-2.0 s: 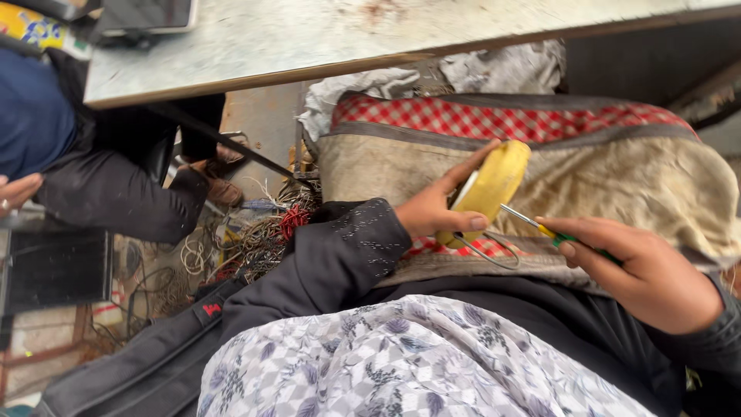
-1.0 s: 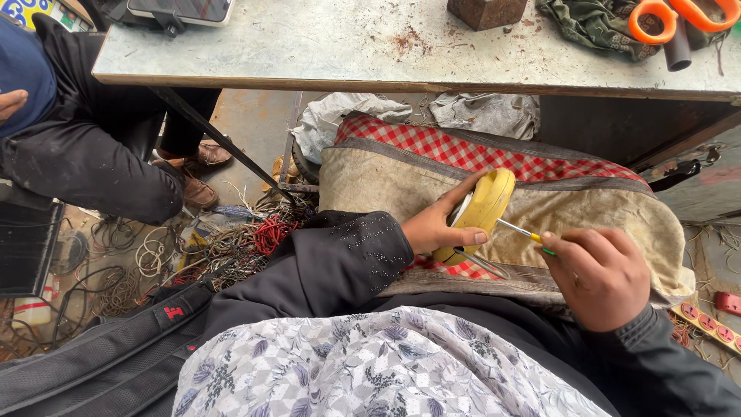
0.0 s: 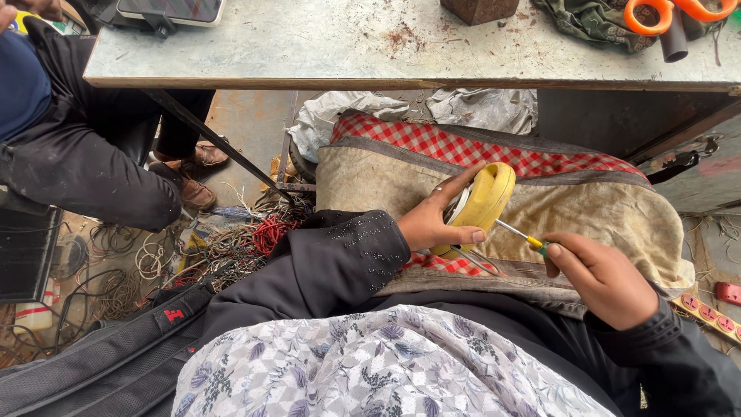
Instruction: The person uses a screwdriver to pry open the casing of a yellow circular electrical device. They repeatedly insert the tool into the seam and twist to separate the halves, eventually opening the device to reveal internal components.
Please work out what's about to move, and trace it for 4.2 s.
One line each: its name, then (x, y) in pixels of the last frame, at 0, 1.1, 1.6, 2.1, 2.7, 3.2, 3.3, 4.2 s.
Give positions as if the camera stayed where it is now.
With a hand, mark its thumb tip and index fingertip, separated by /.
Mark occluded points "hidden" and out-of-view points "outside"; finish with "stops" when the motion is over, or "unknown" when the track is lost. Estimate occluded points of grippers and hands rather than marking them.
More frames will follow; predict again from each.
green-handled screwdriver: (540, 246) (541, 243) (540, 242) (542, 238) (574, 237) (555, 250) (548, 253) (585, 248)
left hand: (479, 236)/(482, 162) (477, 235)/(480, 159) (478, 233)/(480, 159) (478, 231)/(479, 157) (435, 205)/(466, 181) (427, 186)/(488, 176) (430, 184)/(499, 174) (419, 171)/(491, 173)
right hand: (547, 250)/(541, 241) (546, 252)/(546, 237) (546, 251)/(539, 233) (546, 253)/(543, 231) (572, 248)/(586, 232) (556, 272)/(558, 238) (555, 275)/(551, 239) (585, 271)/(586, 238)

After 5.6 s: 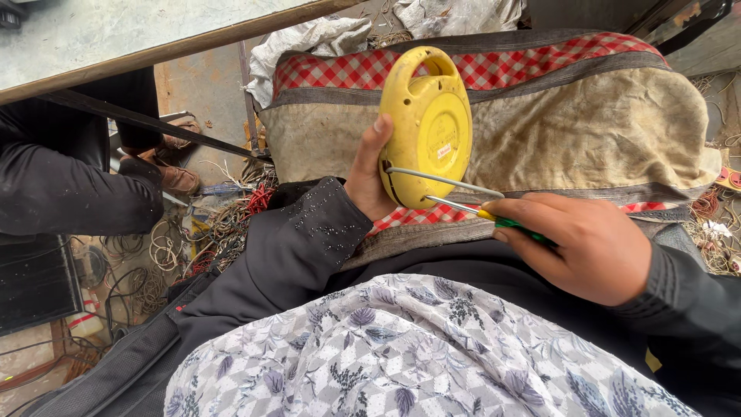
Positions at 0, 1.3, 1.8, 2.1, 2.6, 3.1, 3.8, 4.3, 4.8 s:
yellow round extension cord reel: (426, 129) (418, 129) (412, 130) (410, 132) (424, 142) (439, 149) (456, 168) (458, 188) (456, 186)
green-handled screwdriver: (492, 218) (514, 169) (483, 187) (479, 182) (498, 186) (576, 167) (588, 188) stops
left hand: (380, 115)/(437, 108) (400, 118)/(420, 105) (412, 128)/(385, 104) (430, 137)/(379, 104) (448, 162)/(394, 101) (451, 202)/(414, 96) (461, 240)/(455, 109) (455, 247)/(462, 135) (456, 238)/(462, 131)
right hand: (506, 241)/(491, 210) (514, 194)/(494, 147) (493, 212)/(475, 169) (492, 209)/(473, 170) (502, 200)/(477, 168) (578, 182)/(575, 154) (463, 224)/(479, 165) (465, 244)/(468, 139) (464, 234)/(473, 136)

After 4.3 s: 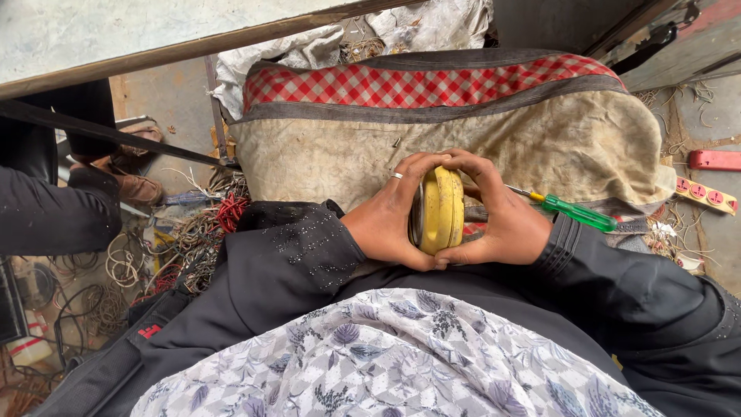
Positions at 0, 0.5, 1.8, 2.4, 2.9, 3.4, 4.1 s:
yellow round extension cord reel: (439, 208) (437, 206) (436, 171) (428, 177) (427, 175) (393, 142) (407, 160)
left hand: (437, 266)/(443, 157) (437, 258)/(443, 153) (444, 227)/(410, 128) (438, 229)/(420, 125) (434, 229)/(419, 125) (402, 172)/(367, 97) (402, 172)/(389, 116)
right hand: (446, 264)/(448, 162) (445, 253)/(453, 158) (448, 209)/(451, 157) (443, 219)/(441, 164) (439, 218)/(441, 157) (461, 200)/(453, 165) (458, 216)/(454, 163)

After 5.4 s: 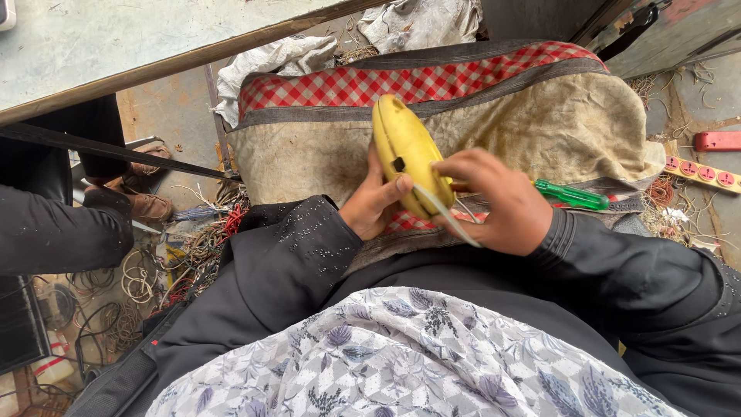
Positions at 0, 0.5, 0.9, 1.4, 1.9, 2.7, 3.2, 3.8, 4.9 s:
yellow round extension cord reel: (411, 156) (392, 149) (397, 152) (400, 149) (399, 148) (408, 151) (406, 152) (416, 149) (432, 150)
green-handled screwdriver: (556, 191) (532, 195) (464, 217) (442, 218) (443, 213) (458, 214) (468, 203) (472, 210) (502, 197)
left hand: (401, 177)/(393, 126) (329, 137)/(401, 123) (349, 151)/(405, 138) (372, 161)/(407, 151) (385, 154)/(402, 140) (410, 161)/(401, 114) (411, 162)/(396, 112) (418, 158)/(417, 118) (429, 160)/(423, 116)
right hand: (443, 221)/(437, 163) (537, 207)/(545, 183) (476, 234)/(456, 209) (454, 236)/(426, 206) (455, 217)/(431, 203) (472, 208)/(464, 207) (477, 211)/(488, 199) (488, 220)/(489, 203) (508, 188)/(511, 177)

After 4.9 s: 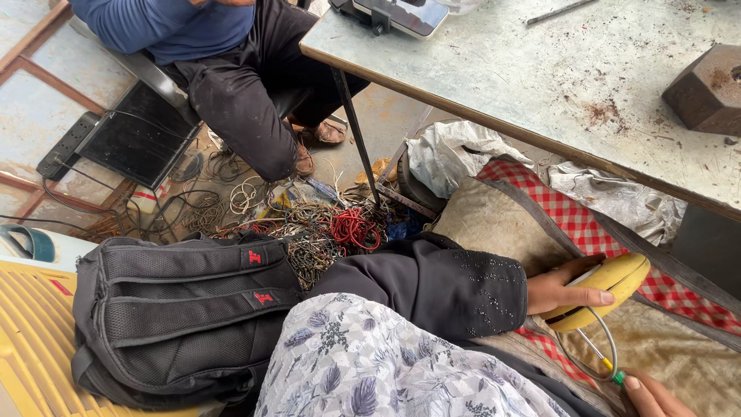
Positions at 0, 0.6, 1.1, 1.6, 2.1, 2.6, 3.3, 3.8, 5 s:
yellow round extension cord reel: (600, 291) (597, 291) (598, 289) (597, 290) (593, 288) (595, 290) (585, 298) (612, 316) (598, 321)
green-handled screwdriver: (616, 374) (623, 371) (626, 368) (624, 370) (621, 369) (642, 373) (732, 396) stops
left hand: (606, 298)/(601, 261) (604, 295)/(602, 262) (605, 291)/(603, 260) (604, 291)/(603, 261) (601, 289)/(599, 261) (599, 288)/(598, 259) (581, 304)/(596, 271) (592, 333)/(627, 270) (592, 329)/(623, 278)
right hand: (618, 370)/(624, 364) (630, 386)/(639, 376) (631, 385)/(640, 369) (626, 386)/(634, 366) (620, 388)/(627, 366) (639, 384)/(646, 364) (573, 357)/(644, 303) (590, 372)/(686, 300) (567, 371)/(674, 309)

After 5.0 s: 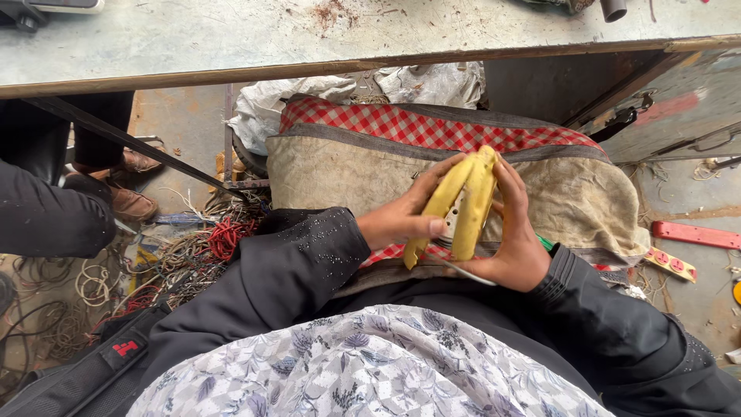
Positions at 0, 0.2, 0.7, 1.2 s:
yellow round extension cord reel: (456, 205) (424, 199) (402, 184) (402, 184)
left hand: (439, 225)/(457, 155) (415, 169)/(424, 132) (376, 140)/(378, 107) (383, 167)/(367, 92)
right hand: (450, 266)/(494, 166) (463, 251)/(460, 186) (536, 199)/(531, 177) (534, 185)/(552, 144)

